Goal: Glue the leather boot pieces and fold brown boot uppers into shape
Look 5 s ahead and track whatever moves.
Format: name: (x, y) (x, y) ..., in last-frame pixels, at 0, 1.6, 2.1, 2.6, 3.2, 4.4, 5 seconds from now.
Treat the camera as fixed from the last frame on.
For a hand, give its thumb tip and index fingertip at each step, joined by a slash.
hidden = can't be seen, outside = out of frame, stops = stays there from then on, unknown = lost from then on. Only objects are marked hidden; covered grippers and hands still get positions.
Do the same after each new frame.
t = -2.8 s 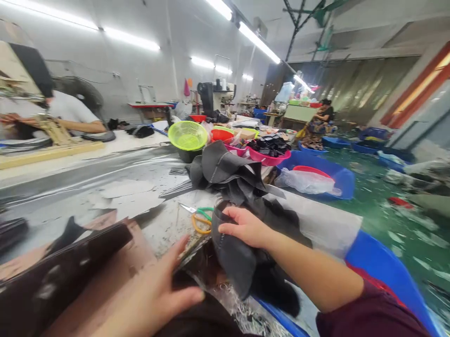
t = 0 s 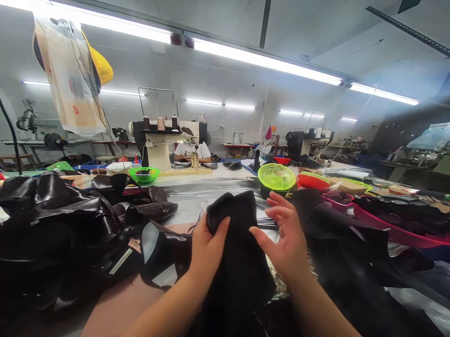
black fabric boot lining: (238, 253) (264, 267) (253, 275) hidden hidden hidden hidden
brown leather boot upper with gold buckle: (165, 253) (204, 254) (206, 254) (208, 253) (196, 237) (177, 275) (182, 272)
left hand: (230, 217)/(224, 207) (186, 245)/(184, 255) unknown
right hand: (247, 230)/(254, 211) (266, 260)/(256, 254) (244, 261)/(239, 261) (226, 250)/(224, 244) (241, 239)/(234, 220) (193, 301)/(204, 297) (199, 246)/(206, 251)

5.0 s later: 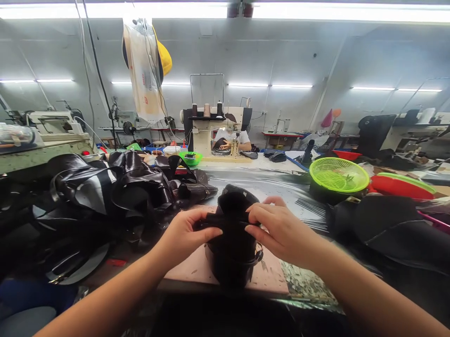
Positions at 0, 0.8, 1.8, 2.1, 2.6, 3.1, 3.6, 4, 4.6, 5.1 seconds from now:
brown leather boot upper with gold buckle: (232, 243) (233, 242) (233, 242) (235, 241) (250, 251) (254, 260) (255, 266) (253, 265) (259, 267) (263, 261)
left hand: (223, 231)/(222, 225) (222, 226)/(221, 219) (222, 226)/(221, 224) (219, 235)/(215, 238) (231, 239)/(226, 241) (232, 251)/(244, 256) (229, 256)/(238, 264) (245, 251)/(242, 251) (251, 253)/(264, 249) (258, 253)/(283, 243)
right hand: (249, 225)/(256, 231) (249, 221)/(257, 227) (252, 221)/(260, 227) (248, 222)/(258, 227) (253, 230)/(268, 236) (256, 245)/(278, 254) (265, 254)/(280, 251) (268, 259)/(279, 258) (275, 247)/(293, 254) (293, 238)/(318, 254)

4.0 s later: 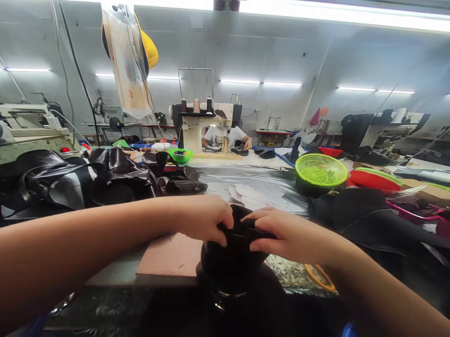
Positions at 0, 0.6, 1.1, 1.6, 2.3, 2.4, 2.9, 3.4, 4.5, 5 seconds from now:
brown leather boot upper with gold buckle: (232, 257) (237, 258) (239, 252) (243, 243) (246, 238) (240, 239) (239, 240) (231, 221) (217, 293) (221, 305)
left hand: (225, 244)/(221, 245) (230, 246)/(242, 241) (235, 246)/(259, 235) (231, 229)/(239, 230) (240, 226)/(243, 224) (235, 230)/(249, 224) (242, 226)/(248, 228) (241, 252)/(242, 262) unknown
right hand: (246, 250)/(257, 250) (253, 239)/(269, 245) (268, 229)/(288, 243) (268, 229)/(288, 239) (265, 217)/(270, 220) (258, 220)/(265, 223) (248, 223)/(258, 218) (248, 244)/(243, 249) (231, 302)/(226, 264) (235, 333)/(230, 317)

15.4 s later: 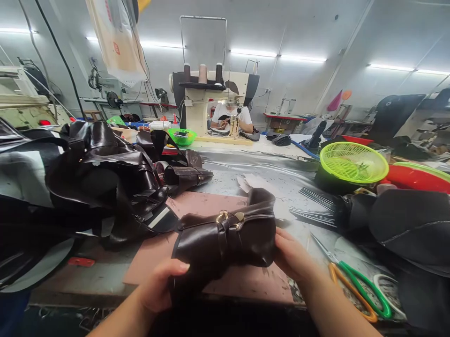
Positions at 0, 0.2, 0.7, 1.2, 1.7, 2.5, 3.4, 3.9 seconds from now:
brown leather boot upper with gold buckle: (226, 242) (231, 249) (237, 261) (233, 261) (223, 253) (228, 252) (231, 254) (240, 237)
left hand: (189, 269)/(202, 269) (192, 285)/(201, 288) (191, 304)/(197, 306) (187, 291)/(196, 291) (186, 285)/(193, 280) (195, 292)/(201, 288) (189, 273)/(199, 271) (218, 224)/(230, 209)
right hand: (263, 236)/(255, 230) (271, 254)/(262, 239) (266, 275)/(259, 257) unknown

